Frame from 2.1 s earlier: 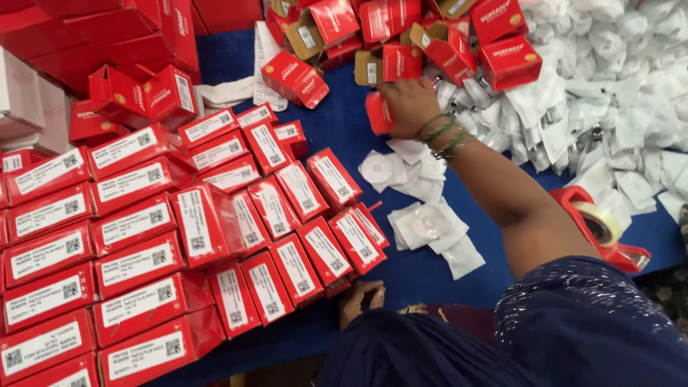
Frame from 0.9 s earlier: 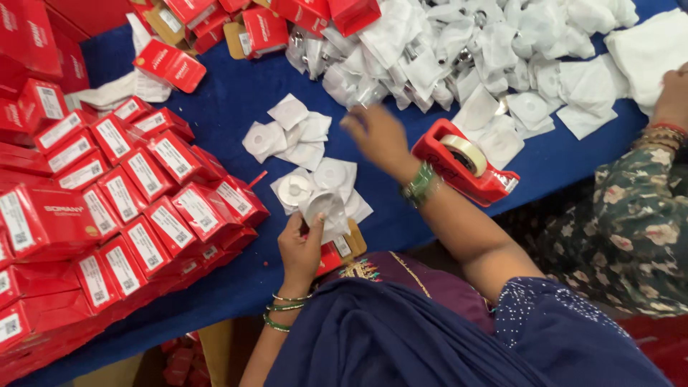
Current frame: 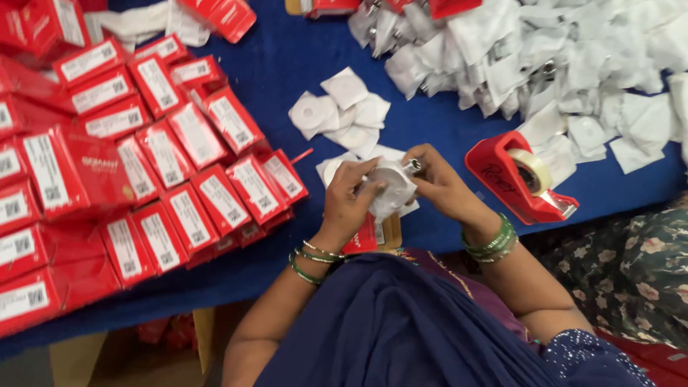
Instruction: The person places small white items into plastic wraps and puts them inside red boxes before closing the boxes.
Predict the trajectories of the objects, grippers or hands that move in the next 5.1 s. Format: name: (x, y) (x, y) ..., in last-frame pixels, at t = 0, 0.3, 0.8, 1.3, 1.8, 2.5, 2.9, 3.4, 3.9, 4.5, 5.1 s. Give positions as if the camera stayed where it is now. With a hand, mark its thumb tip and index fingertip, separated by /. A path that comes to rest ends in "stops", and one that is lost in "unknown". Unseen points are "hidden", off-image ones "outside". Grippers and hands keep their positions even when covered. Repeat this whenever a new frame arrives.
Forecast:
small red carton: (369, 233) (362, 234) (336, 253) (311, 209) (327, 208) (328, 216) (347, 213) (331, 216) (325, 222) (330, 222) (331, 221)
white-wrapped round flange: (389, 188) (382, 203) (346, 243) hidden hidden hidden hidden hidden hidden hidden hidden
white-wrapped chrome valve: (410, 170) (407, 190) (353, 241) (340, 230) (329, 219) hidden hidden hidden hidden hidden hidden
strip of clear tape: hidden hidden hidden hidden hidden hidden hidden (525, 188) (535, 207) (539, 201) (540, 202)
left hand: (382, 188)/(377, 167) (375, 227)/(353, 178) (350, 271)/(316, 243) (329, 229)/(301, 207) (310, 228)/(304, 200) (319, 241)/(320, 226) (342, 234)/(341, 225) (336, 232)/(335, 225) (328, 237)/(327, 231) (332, 238)/(330, 231) (334, 238)/(332, 230)
right hand: (408, 174)/(406, 158) (392, 200)/(392, 181) (351, 254)/(339, 234) (313, 254)/(296, 241) (349, 196)/(337, 188) (341, 229)/(333, 220) (381, 240)/(371, 227) (532, 189)/(529, 188) (544, 216)/(543, 218) (545, 206)/(545, 209) (548, 205)/(545, 214)

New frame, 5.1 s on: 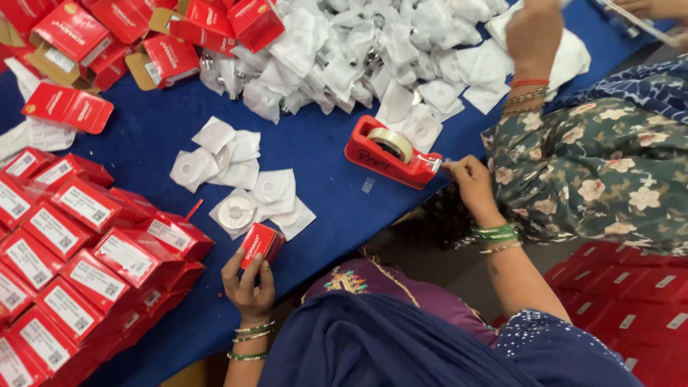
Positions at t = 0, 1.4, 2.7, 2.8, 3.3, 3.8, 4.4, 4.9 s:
small red carton: (259, 246) (253, 241) (217, 227) (169, 207) outside outside stops
strip of clear tape: (441, 163) (267, 250) hidden hidden hidden hidden hidden hidden
left hand: (265, 260)/(258, 253) (250, 252)/(239, 252) (211, 299)/(203, 281) (197, 306)/(188, 292) (203, 304)/(200, 295) (201, 300)/(200, 291) (210, 298)/(207, 291) (240, 288)/(239, 283)
right hand: (447, 164)/(449, 172) (280, 251)/(274, 210) (223, 206)/(207, 170) (185, 190)/(168, 152) outside outside (242, 174)/(198, 197) (388, 149)/(383, 163)

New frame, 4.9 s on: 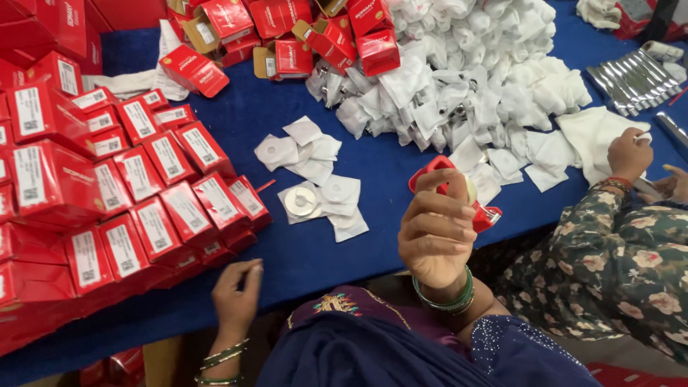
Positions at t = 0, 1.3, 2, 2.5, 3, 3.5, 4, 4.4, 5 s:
left hand: (261, 266)/(261, 262) (388, 227)/(396, 201) (387, 219)/(392, 200) (394, 232)/(398, 208) (390, 212)/(382, 195) (401, 223)/(390, 214) (419, 289)/(399, 262) (420, 310)/(423, 302) (431, 326)/(415, 311)
right hand: (455, 176)/(456, 180) (407, 168)/(395, 157) (404, 161)/(399, 160) (402, 161)/(394, 150) (408, 164)/(375, 143) (401, 168)/(376, 156) (457, 223)/(411, 239) (465, 239)/(433, 272) (481, 249)/(442, 291)

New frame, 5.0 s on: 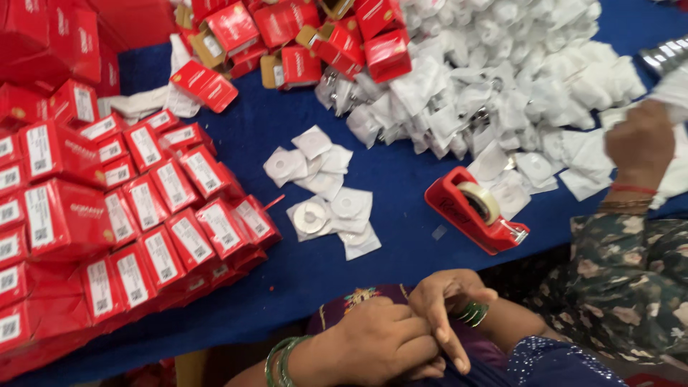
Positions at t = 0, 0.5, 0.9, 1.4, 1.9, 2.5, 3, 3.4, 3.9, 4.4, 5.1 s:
bunch of white flange pouches: (350, 206) (350, 206) (351, 173) (358, 171) stops
white-wrapped round flange: (359, 240) (359, 240) (359, 240) (359, 240) (359, 240) (348, 235) (356, 239) (329, 261) (323, 262) (326, 246) (369, 248)
white-wrapped chrome valve: hidden (350, 121) (350, 121) (350, 121) (350, 121) (350, 121) (350, 121) (350, 121) (344, 119) (317, 228) (377, 243)
left hand: (438, 373)/(420, 355) (308, 299)/(337, 257) (316, 254)/(315, 254) (314, 256)/(314, 257) (317, 259)/(317, 260) (314, 260)/(314, 261) (313, 261)/(312, 259) (323, 266)/(320, 260) (314, 266)/(311, 261) (314, 244)/(308, 229) (355, 135)/(348, 129)
right hand: (493, 289)/(447, 341) (409, 215)/(394, 220) (347, 186)/(353, 173) (350, 250)/(352, 224) (356, 264)/(353, 235) (349, 234)/(356, 216) (353, 238)/(357, 225) (339, 249)/(334, 234) (341, 129)/(351, 119) (342, 240)/(343, 237) (377, 246)/(377, 235)

